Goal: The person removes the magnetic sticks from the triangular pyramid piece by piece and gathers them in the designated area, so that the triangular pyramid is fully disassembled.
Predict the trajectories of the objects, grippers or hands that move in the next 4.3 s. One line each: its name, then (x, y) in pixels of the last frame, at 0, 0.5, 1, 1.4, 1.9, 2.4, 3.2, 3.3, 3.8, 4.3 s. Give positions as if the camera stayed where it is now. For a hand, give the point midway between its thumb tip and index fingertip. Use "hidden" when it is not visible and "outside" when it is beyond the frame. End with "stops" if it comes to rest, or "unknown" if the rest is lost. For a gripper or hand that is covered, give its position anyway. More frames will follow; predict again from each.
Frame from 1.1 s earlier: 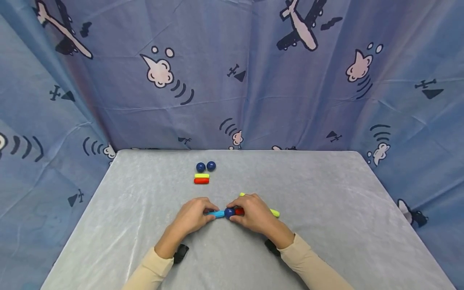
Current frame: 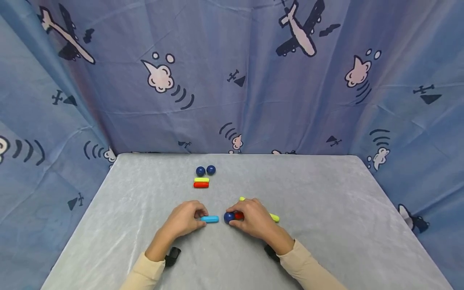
light blue magnetic stick: (210, 219) (208, 219) (204, 211) (200, 201) (201, 193) (201, 189) stops
left hand: (215, 220) (211, 219) (208, 212) (205, 201) (205, 193) (204, 189) (204, 188) (204, 189) (204, 188) (210, 194)

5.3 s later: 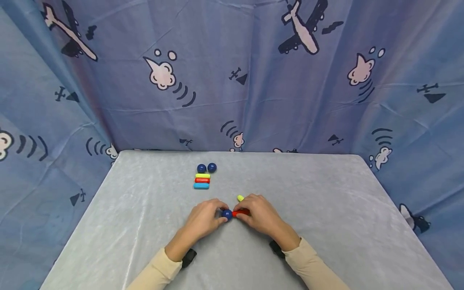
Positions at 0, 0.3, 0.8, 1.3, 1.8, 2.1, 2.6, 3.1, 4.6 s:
dark blue ball: (227, 214) (228, 215) (222, 215) (209, 209) (204, 194) (211, 179) (219, 170) (224, 166) (221, 169)
left hand: (236, 215) (237, 215) (231, 215) (219, 209) (214, 193) (220, 179) (228, 170) (232, 167) (224, 189)
right hand: (242, 214) (243, 215) (257, 209) stops

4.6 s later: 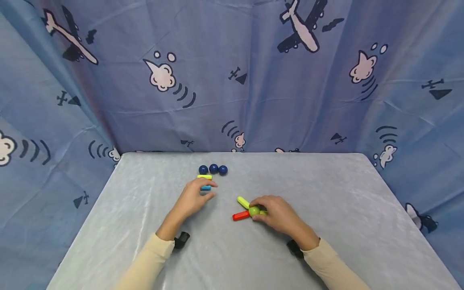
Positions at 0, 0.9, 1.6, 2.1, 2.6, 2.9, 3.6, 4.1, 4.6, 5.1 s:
red magnetic stick: (241, 215) (231, 216) (231, 217) (221, 219) (221, 220) (221, 220) (208, 209) (203, 196) (202, 194) (201, 192)
yellow-green magnetic stick: (244, 202) (234, 203) (235, 203) (239, 204) stops
yellow-green magnetic stick: (263, 213) (254, 214) (254, 214) (259, 215) stops
lime green ball: (254, 211) (244, 213) (244, 212) (249, 214) stops
left hand: (225, 190) (241, 216) (240, 216) (229, 217) (225, 221) (225, 221) (213, 209) (207, 196) (206, 193) (205, 193)
right hand: (258, 213) (249, 214) (249, 213) (254, 215) stops

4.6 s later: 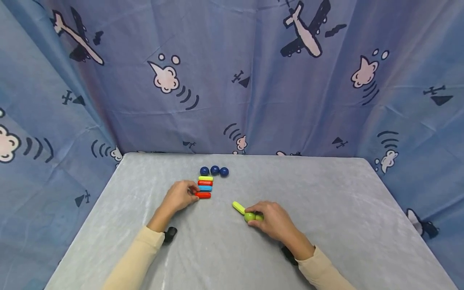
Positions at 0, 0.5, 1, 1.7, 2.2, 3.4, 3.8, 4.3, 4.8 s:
yellow-green magnetic stick: (239, 208) (238, 208) (238, 209) (236, 211) (233, 214) (234, 214) (233, 215) (219, 217) (218, 217)
left hand: (207, 195) (206, 194) (207, 193) (207, 192) (232, 205) (242, 214) (240, 215) (226, 218) (222, 220)

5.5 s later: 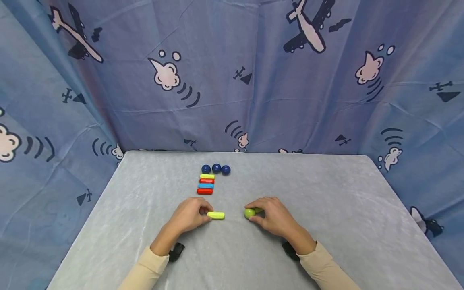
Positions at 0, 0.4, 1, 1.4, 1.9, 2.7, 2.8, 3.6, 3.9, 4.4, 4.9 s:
yellow-green magnetic stick: (216, 215) (207, 206) (204, 200) stops
yellow-green magnetic stick: (259, 210) (259, 211) (259, 210) (258, 210) (256, 207) (251, 200) (251, 200) (242, 209) (242, 213) stops
left hand: (220, 215) (212, 207) (208, 200) (207, 198) stops

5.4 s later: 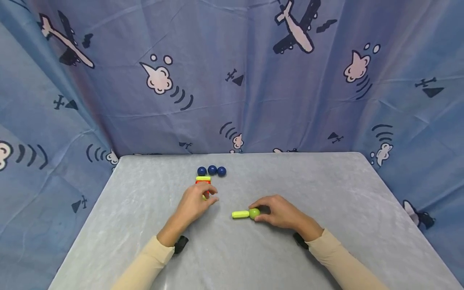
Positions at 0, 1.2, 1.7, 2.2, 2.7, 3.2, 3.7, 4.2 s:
yellow-green magnetic stick: (241, 214) (239, 215) (223, 218) (213, 219) (211, 219) (210, 219) (204, 214) (198, 207)
left hand: (225, 196) (248, 215) (233, 218) (218, 221) (216, 221) (214, 219) (208, 215) (203, 208)

